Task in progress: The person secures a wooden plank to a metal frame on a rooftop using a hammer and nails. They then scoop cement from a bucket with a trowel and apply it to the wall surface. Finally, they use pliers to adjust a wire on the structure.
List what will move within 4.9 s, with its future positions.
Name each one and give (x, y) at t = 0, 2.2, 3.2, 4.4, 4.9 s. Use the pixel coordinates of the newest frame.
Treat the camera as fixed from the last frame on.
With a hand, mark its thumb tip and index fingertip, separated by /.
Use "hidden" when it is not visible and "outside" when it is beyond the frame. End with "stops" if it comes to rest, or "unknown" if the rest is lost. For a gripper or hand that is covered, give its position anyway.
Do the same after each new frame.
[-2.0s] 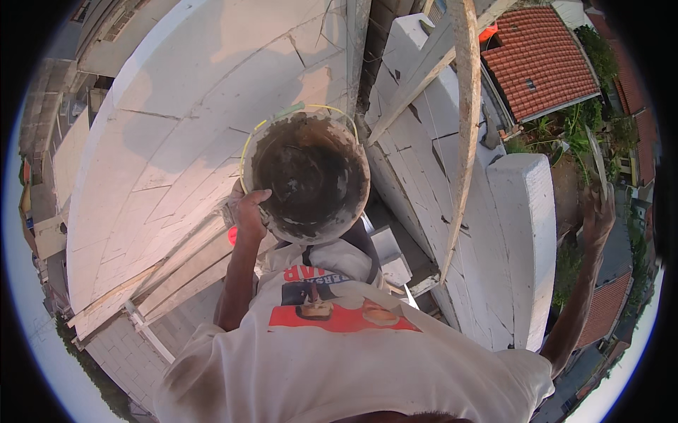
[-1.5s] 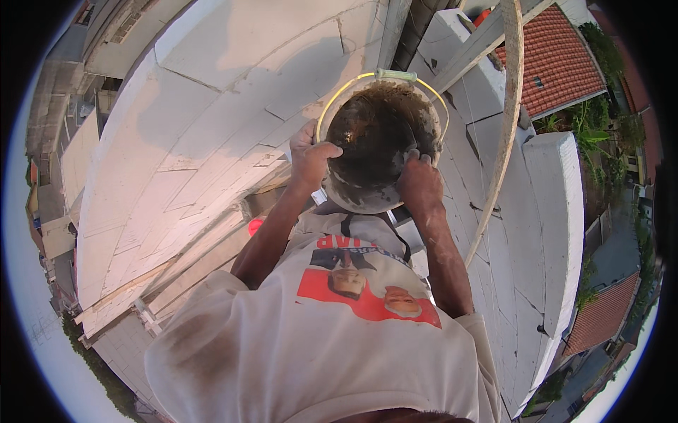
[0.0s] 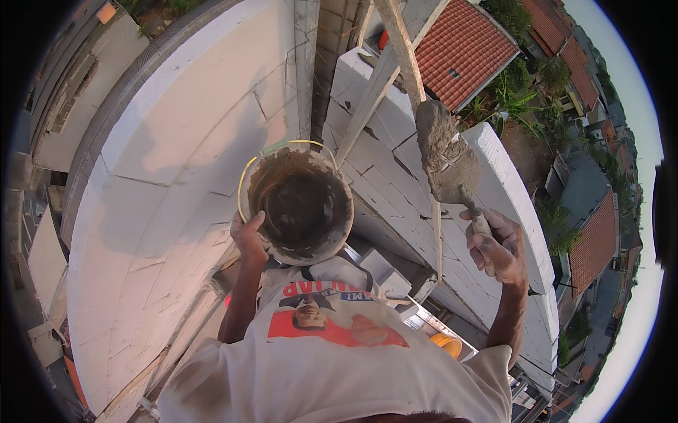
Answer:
mortar bucket with yellow handle: (297, 206) (318, 199) (311, 192) (311, 204) (325, 230)
wooden-handled trowel: (453, 169) (365, 183) (333, 213) (459, 195) (304, 242)
left hand: (261, 213)/(254, 202) (289, 205)/(288, 190) (271, 191)/(270, 182) (282, 203)/(280, 194) (287, 221)/(295, 202)
right hand: (478, 239)/(465, 215) (391, 224)/(391, 209) (333, 255)/(338, 250) (451, 224)/(433, 209) (314, 266)/(322, 258)

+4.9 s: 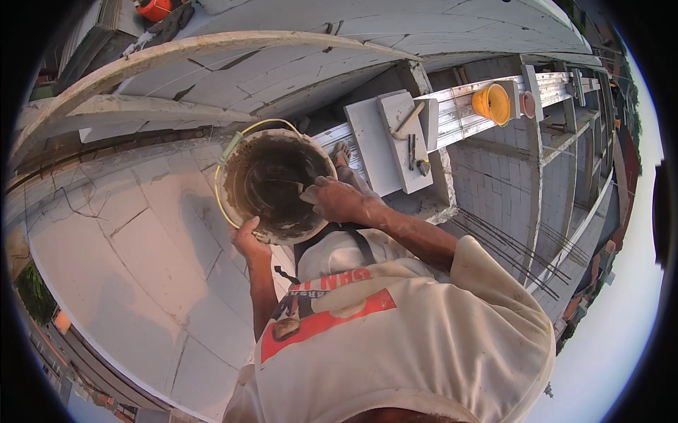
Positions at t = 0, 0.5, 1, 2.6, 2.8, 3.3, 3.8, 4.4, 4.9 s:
mortar bucket with yellow handle: (278, 187) (345, 147) (375, 141) (378, 134) stops
wooden-handled trowel: (297, 189) (372, 152) stops
white concrete block: (429, 123) (429, 123) (429, 123) (454, 165) (473, 144) hidden hidden hidden (54, 70)
left hand: (255, 220)/(240, 201) (314, 159)/(313, 143) (353, 139)/(358, 133) (325, 155)/(318, 150) (292, 165)/(288, 169) (270, 211)/(272, 214) (300, 253)/(300, 254) (295, 245)/(296, 245) (293, 243)/(295, 242)
right hand: (316, 208)/(313, 193) (383, 183)/(386, 181) (422, 152)/(429, 152) (458, 187)/(472, 176) (488, 179)/(501, 158) unknown

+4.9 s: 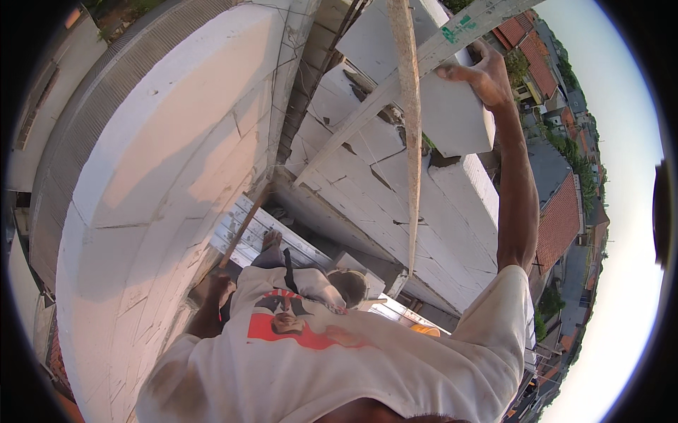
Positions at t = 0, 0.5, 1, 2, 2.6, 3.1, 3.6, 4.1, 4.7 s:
white concrete block: (422, 74) (388, 84) (378, 83) (422, 101) stops
claw hammer: (376, 301) (376, 301) (376, 301) (376, 301) (376, 301) (376, 301) (380, 304) (396, 324) (477, 229)
left hand: (229, 277)/(230, 278) (230, 281)/(230, 280) (233, 274)/(232, 275) (230, 252)/(228, 252) (272, 260)/(253, 255) (272, 263)/(277, 231) (272, 267)/(271, 240) (305, 265)/(302, 252) (454, 121)/(470, 113)
right hand: (450, 74)/(453, 42) (417, 89)/(428, 63) (419, 113)/(444, 74) (425, 110)/(458, 67) (320, 312)/(311, 321) (343, 320)/(341, 322) (359, 301)/(358, 299) (385, 324)/(383, 327) (466, 250)/(481, 235)

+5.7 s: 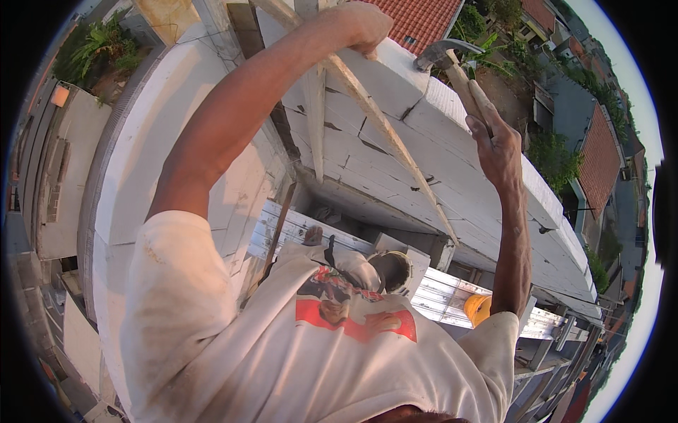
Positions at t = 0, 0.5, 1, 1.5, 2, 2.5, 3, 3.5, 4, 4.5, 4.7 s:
mortar bucket with yellow handle: (390, 271) (390, 271) (390, 271) (390, 271) (390, 271) (390, 271) (390, 271) (390, 271) (390, 271) (395, 270) (409, 269)
claw hammer: (462, 85) (476, 70) (457, 21) (434, 48) (428, 46) (451, 66) (379, 297) (379, 322) (415, 280) (408, 285) (408, 285)
left hand: (364, 56)/(368, 44) (393, 61)/(398, 46) (278, 4)/(253, 1) (296, 16)/(259, 5) (295, 17)/(256, 9) (284, 15)/(251, 8) (327, 225)/(327, 223) (320, 238)/(321, 234) (379, 258)/(377, 246) (383, 264)/(381, 260) (395, 257)/(394, 252)
right hand: (471, 119)/(477, 88) (476, 106)/(489, 78) (452, 53)/(467, 22) (438, 76)/(449, 43) (432, 79)/(442, 48) (440, 102)/(459, 77) (362, 300)/(359, 308) (368, 323)/(365, 323) (403, 289)/(411, 288) (376, 283)/(381, 286) (374, 278)/(378, 279)

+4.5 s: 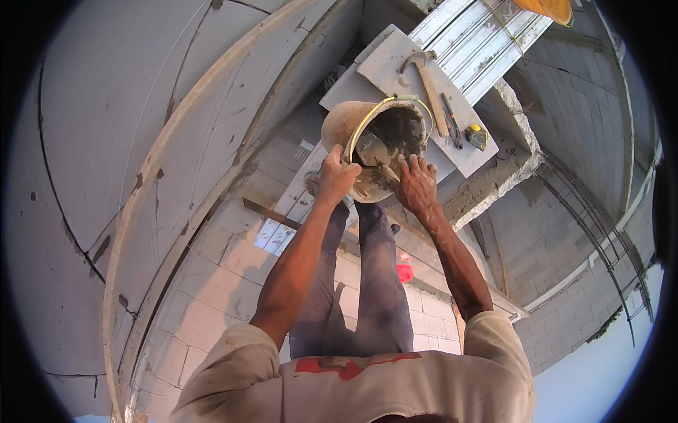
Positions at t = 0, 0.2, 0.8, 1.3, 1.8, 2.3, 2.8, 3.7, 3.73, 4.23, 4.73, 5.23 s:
mortar bucket with yellow handle: (376, 146) (363, 173) outside outside (210, 349) (230, 318) (234, 328) (217, 326) (216, 327) (219, 368) outside outside
wooden-handled trowel: (379, 159) (363, 158) (331, 244) (313, 325) (244, 389) hidden hidden hidden hidden hidden (362, 315) (312, 289)
left hand: (355, 165)/(347, 160) (321, 196)/(314, 187) (200, 391)/(185, 384) (216, 419)/(199, 412) (193, 342)/(177, 315) (218, 327)/(208, 306) (215, 328)/(201, 310) (210, 332)/(198, 319) (210, 332)/(198, 320) (199, 352)/(185, 340) (178, 396)/(157, 391) outside
right hand: (391, 178)/(402, 163) (373, 193)/(382, 178) (343, 333)/(350, 319) (301, 380)/(295, 364) outside unknown

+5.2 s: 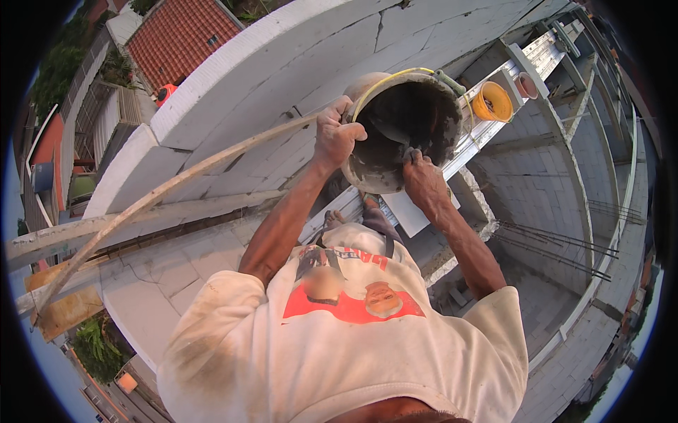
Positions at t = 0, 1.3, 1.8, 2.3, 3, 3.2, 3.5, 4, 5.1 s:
mortar bucket with yellow handle: (403, 131) (415, 141) (385, 139) (356, 162) (376, 155) (374, 154) (365, 156) (364, 155) (423, 105)
wooden-handled trowel: (398, 133) (384, 156) (435, 78) outside outside outside outside outside (416, 124)
left hand: (358, 132)/(351, 125) (361, 147)/(360, 140) (346, 156)/(340, 140) (324, 181)/(317, 167) (345, 172)/(335, 166) (342, 174)/(332, 169) (337, 175)/(329, 166) (335, 176)/(326, 164) (380, 106)/(366, 99)
right hand: (415, 167)/(415, 153) (394, 190)/(394, 187) (456, 127)/(445, 116) (475, 10)/(468, 1) (413, 25)/(409, 5) (425, 10)/outside outside/(469, 4) (427, 15)/(414, 26) (441, 151)/(437, 136)

